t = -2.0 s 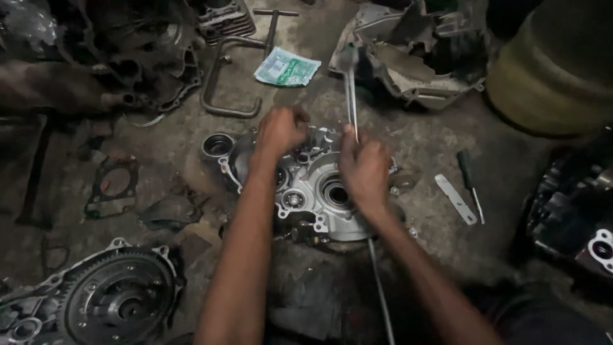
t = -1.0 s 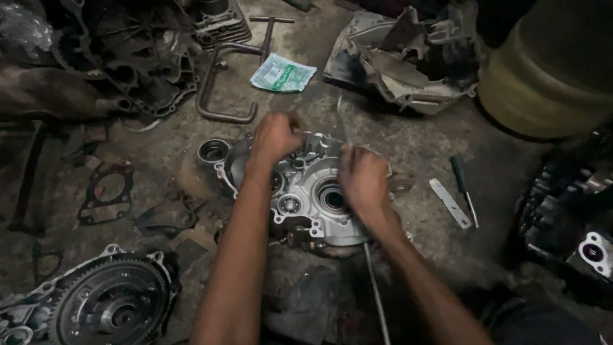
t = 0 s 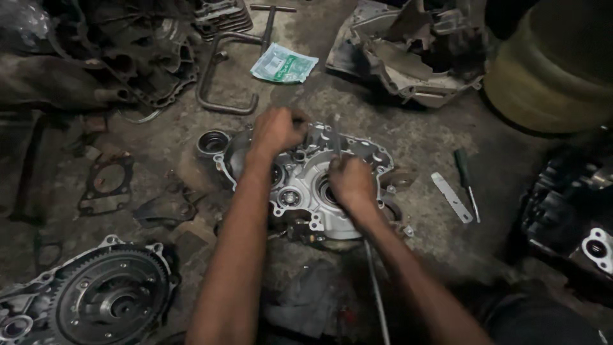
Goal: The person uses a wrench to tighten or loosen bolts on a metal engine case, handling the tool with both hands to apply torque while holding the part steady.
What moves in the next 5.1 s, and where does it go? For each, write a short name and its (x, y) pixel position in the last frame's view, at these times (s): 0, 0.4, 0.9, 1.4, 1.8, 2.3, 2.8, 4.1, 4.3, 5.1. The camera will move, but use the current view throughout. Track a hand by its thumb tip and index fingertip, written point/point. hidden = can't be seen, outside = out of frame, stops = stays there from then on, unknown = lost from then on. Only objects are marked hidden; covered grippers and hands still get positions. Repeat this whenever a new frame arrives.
long silver wrench: (337, 151) (352, 132) (329, 146) (328, 147) (337, 135) (332, 145) (331, 149) stops
left hand: (304, 128)/(305, 120) (307, 124)/(303, 121) (302, 120)/(300, 113) (297, 117)/(298, 110) (296, 117)/(297, 112) (297, 114)/(295, 111) (298, 113)/(296, 112) (306, 117)/(288, 119) stops
right hand: (338, 147)/(342, 158) (343, 147)/(343, 160) (330, 150)/(330, 164) (328, 152)/(332, 165) (328, 155)/(334, 166) (328, 152)/(330, 168) (329, 151)/(334, 164) (329, 152)/(336, 167) (328, 155)/(333, 165) (329, 159)/(334, 171)

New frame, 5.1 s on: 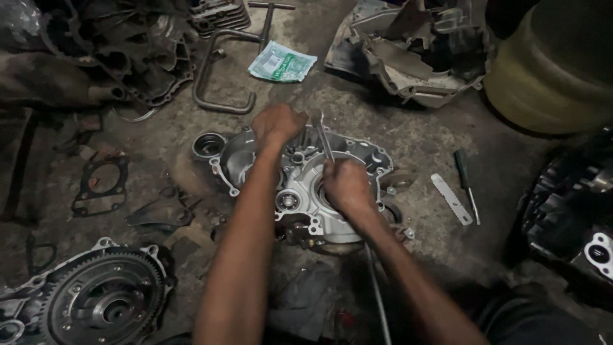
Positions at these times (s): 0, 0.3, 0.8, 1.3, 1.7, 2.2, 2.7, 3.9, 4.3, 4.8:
long silver wrench: (328, 151) (329, 148) (356, 135) (331, 149) (325, 134) (307, 157) (331, 128) (314, 156) (325, 129) (319, 137)
left hand: (304, 116)/(286, 118) (303, 114)/(286, 117) (314, 120)/(288, 122) (276, 143)/(270, 127) (269, 151)/(262, 130) (270, 147)/(260, 128) (269, 149)/(260, 127) stops
right hand: (327, 160)/(332, 172) (324, 163)/(333, 175) (350, 136)/(340, 158) (321, 151)/(328, 166) (330, 143)/(328, 156) (311, 155)/(313, 166) (318, 154)/(320, 169) (313, 152)/(317, 169) (321, 147)/(320, 166) (317, 148)/(317, 161)

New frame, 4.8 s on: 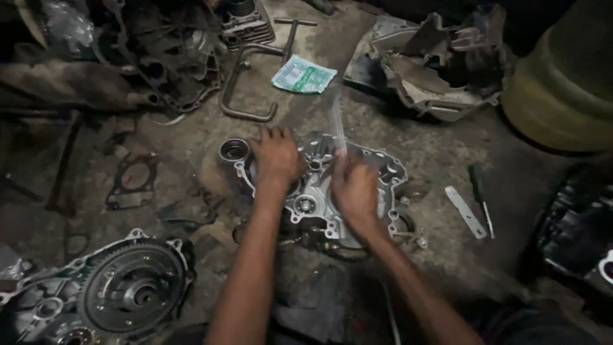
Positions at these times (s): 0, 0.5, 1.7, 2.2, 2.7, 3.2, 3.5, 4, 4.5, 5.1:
long silver wrench: (341, 142) (334, 154) (343, 136) (330, 155) (328, 157) (345, 121) (351, 121) (338, 137) (338, 151) (343, 146)

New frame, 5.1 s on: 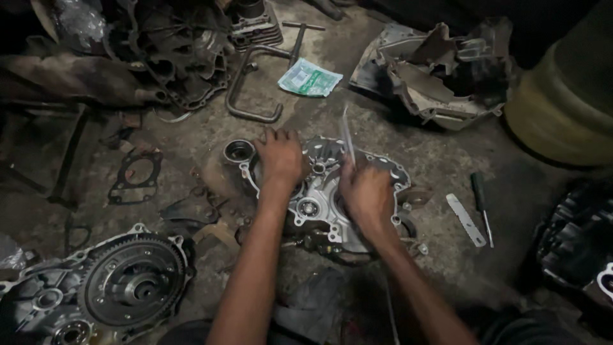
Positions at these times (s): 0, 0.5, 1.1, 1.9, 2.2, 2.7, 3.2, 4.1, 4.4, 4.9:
long silver wrench: (350, 149) (342, 154) (335, 160) (343, 148) (348, 148) (347, 146) (342, 147) (354, 140) (332, 160) (333, 162)
left hand: (303, 160)/(290, 133) (300, 158)/(290, 133) (302, 157)/(291, 131) (313, 144)/(310, 133) (310, 142)/(305, 141) (306, 138)/(302, 143) (296, 135)/(286, 138) stops

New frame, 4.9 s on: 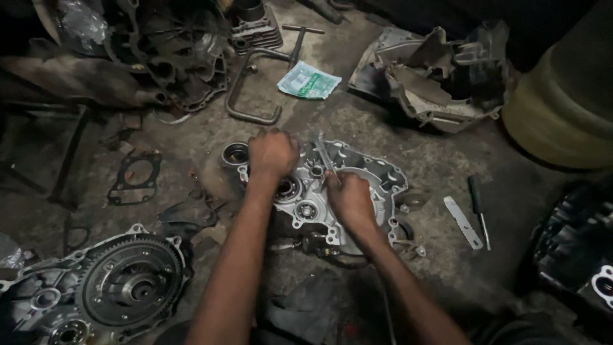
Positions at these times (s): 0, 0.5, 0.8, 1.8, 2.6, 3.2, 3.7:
long silver wrench: (329, 166) (329, 163) (327, 163) (327, 159) (328, 162) (334, 144) (328, 157)

